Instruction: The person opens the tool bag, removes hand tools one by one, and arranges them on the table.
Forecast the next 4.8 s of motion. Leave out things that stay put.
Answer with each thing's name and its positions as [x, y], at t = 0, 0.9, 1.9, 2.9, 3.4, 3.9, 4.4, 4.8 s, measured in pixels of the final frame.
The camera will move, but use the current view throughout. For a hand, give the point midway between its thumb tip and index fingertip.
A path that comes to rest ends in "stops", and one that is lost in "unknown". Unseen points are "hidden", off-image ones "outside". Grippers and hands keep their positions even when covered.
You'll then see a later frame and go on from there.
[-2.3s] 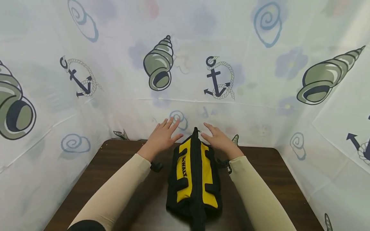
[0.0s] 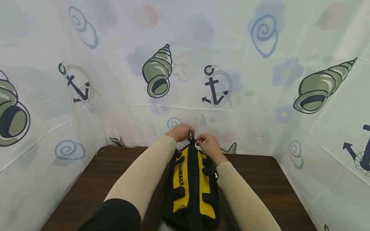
left hand: [187, 139] [187, 140] [187, 139] [188, 139] [184, 163] [182, 169] [178, 170] [169, 166]
right hand: [191, 141] [190, 154] [193, 197] [192, 226] [194, 191] [196, 172] [199, 172] [208, 168]

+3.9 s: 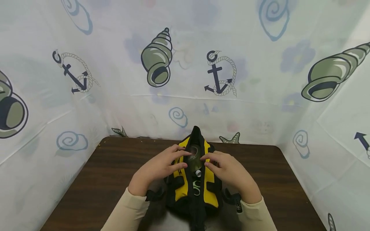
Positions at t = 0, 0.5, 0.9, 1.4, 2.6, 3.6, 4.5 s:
left hand: [184, 161] [180, 162] [171, 158] [163, 153] [158, 150] [165, 152] [163, 154]
right hand: [198, 164] [202, 164] [211, 160] [220, 158] [224, 152] [185, 143] [187, 148]

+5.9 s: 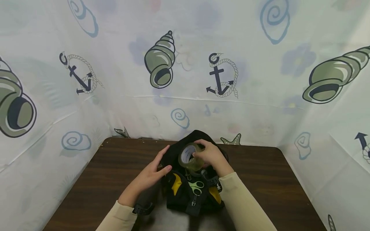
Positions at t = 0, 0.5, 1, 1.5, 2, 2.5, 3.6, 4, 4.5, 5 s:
clear packing tape roll: [191, 157] [195, 150] [204, 142] [231, 135] [246, 142] [241, 149] stops
right hand: [188, 148] [193, 142] [207, 135] [237, 133] [250, 141] [244, 146] [241, 152] [241, 151] [241, 151] [246, 145]

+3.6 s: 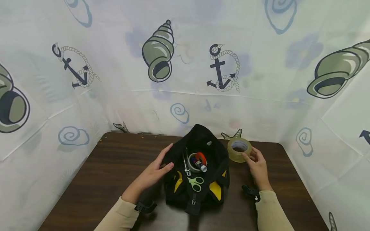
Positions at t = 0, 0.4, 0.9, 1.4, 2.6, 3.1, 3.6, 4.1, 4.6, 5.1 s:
right hand: [242, 149] [241, 149] [242, 149] [248, 143] [206, 135] [188, 135] [185, 144] [190, 153] [193, 158] [194, 156]

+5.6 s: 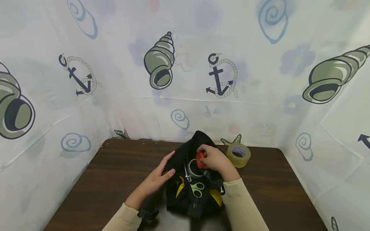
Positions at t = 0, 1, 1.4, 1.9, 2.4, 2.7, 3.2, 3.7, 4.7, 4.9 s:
small orange tape roll: [201, 160] [212, 153] [225, 148] [250, 139] [257, 145] [260, 153] [259, 157] stops
right hand: [194, 156] [207, 154] [221, 150] [246, 140] [255, 144] [258, 151] [257, 156] [256, 157] [256, 155] [257, 150]

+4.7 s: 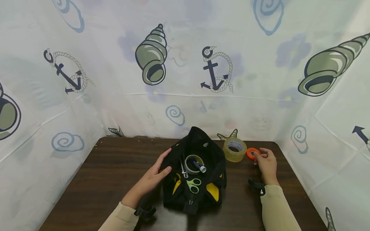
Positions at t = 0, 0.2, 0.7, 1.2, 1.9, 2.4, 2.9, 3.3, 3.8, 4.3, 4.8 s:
blue and white marker: [199, 166] [199, 166] [199, 166] [199, 166] [199, 166] [199, 166] [199, 166] [198, 166] [196, 165] [195, 164] [194, 158]
right hand: [252, 150] [253, 145] [253, 137] [249, 133] [223, 136] [195, 148] [183, 149] [187, 157] [189, 162] [188, 164] [189, 159]

